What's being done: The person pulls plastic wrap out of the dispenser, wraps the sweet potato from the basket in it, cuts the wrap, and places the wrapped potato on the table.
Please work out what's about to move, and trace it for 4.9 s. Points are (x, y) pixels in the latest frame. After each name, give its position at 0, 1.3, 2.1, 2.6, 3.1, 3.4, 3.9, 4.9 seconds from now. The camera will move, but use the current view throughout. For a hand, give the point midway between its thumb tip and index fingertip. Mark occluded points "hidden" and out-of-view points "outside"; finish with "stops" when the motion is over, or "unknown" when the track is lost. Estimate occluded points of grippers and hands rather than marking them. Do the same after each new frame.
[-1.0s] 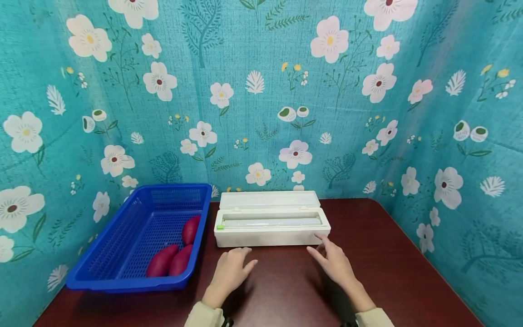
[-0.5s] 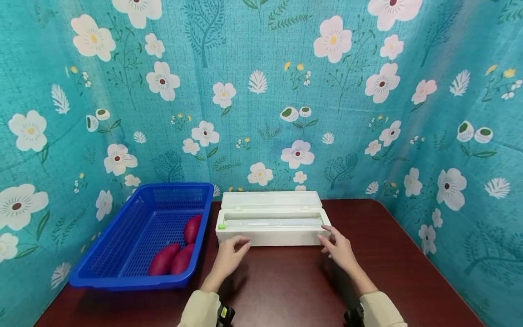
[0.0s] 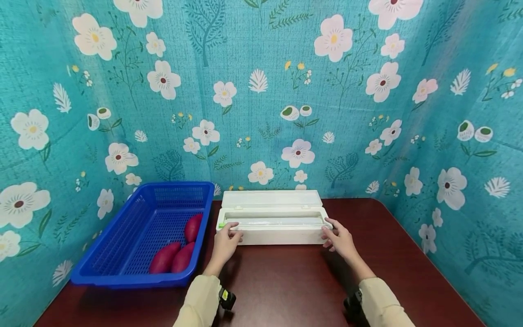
left hand: (245, 228) (234, 223) (235, 224) (236, 223) (235, 224) (236, 221) (234, 220) (233, 215)
right hand: (328, 224) (326, 224) (325, 224) (325, 222) (326, 222) (325, 221) (324, 217) (324, 212)

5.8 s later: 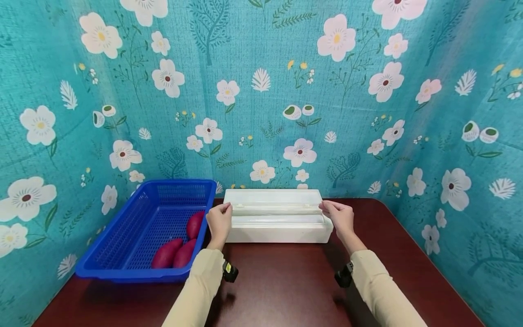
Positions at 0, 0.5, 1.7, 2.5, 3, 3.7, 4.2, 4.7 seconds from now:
clear plastic wrap sheet: (275, 213) (275, 209) (278, 202) (279, 197) (279, 192) (278, 187) (280, 184) (281, 190)
left hand: (235, 204) (233, 199) (236, 178) (235, 167) (233, 159) (231, 151) (231, 146) (230, 156)
right hand: (330, 203) (329, 198) (336, 182) (339, 172) (342, 166) (345, 156) (349, 151) (354, 159)

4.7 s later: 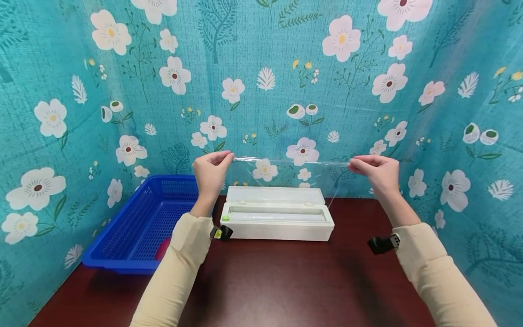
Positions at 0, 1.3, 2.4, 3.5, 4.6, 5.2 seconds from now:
clear plastic wrap sheet: (285, 186) (286, 245) (283, 280) stops
left hand: (236, 152) (228, 253) (231, 315) (228, 314) (227, 312) (220, 284)
right hand: (357, 158) (370, 247) (352, 307) (342, 307) stops

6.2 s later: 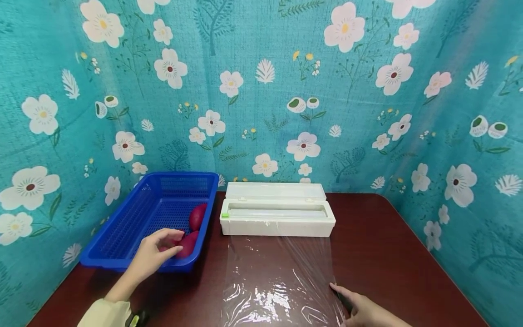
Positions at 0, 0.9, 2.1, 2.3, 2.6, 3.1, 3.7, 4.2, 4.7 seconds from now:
purple sweet potato: (170, 243) (170, 243) (171, 244) (170, 244) (167, 241) (170, 221) (195, 207) (226, 214) (261, 244)
left hand: (186, 242) (178, 237) (172, 242) (172, 242) (170, 235) (173, 217) (196, 202) (228, 210) (264, 240)

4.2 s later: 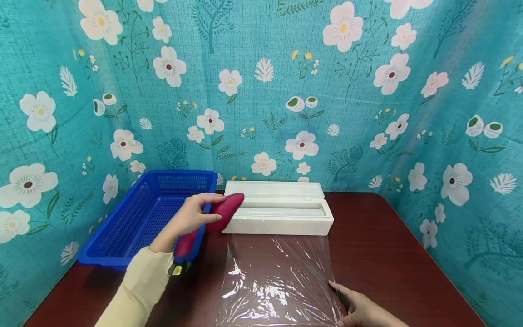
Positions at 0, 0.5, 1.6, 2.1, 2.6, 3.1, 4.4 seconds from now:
purple sweet potato: (225, 212) (259, 242) (280, 279) stops
left hand: (227, 208) (263, 238) (285, 276) (286, 275) (288, 269) (244, 302) (235, 323)

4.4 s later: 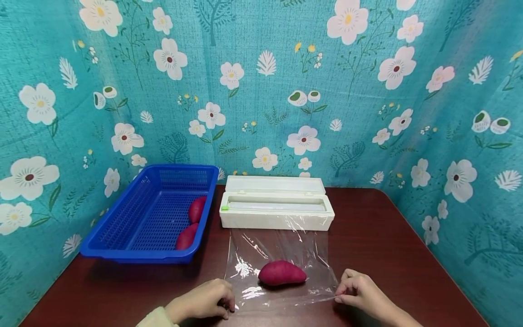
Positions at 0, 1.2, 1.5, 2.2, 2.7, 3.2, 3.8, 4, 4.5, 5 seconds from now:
purple sweet potato: (281, 273) (281, 273) (281, 273) (281, 273) (279, 272) (279, 268) (280, 267) (280, 268) (280, 265) (280, 261)
clear plastic wrap sheet: (280, 264) (280, 259) (280, 259) (281, 260) (279, 258) (279, 255) (279, 255) (279, 255) (278, 253) (278, 250)
left hand: (235, 317) (239, 301) (242, 297) (242, 282) (241, 273) (241, 268) (246, 267) (247, 265) (246, 261) (255, 272)
right hand: (342, 301) (337, 288) (336, 291) (338, 285) (333, 275) (328, 267) (325, 263) (325, 261) (325, 265) (315, 268)

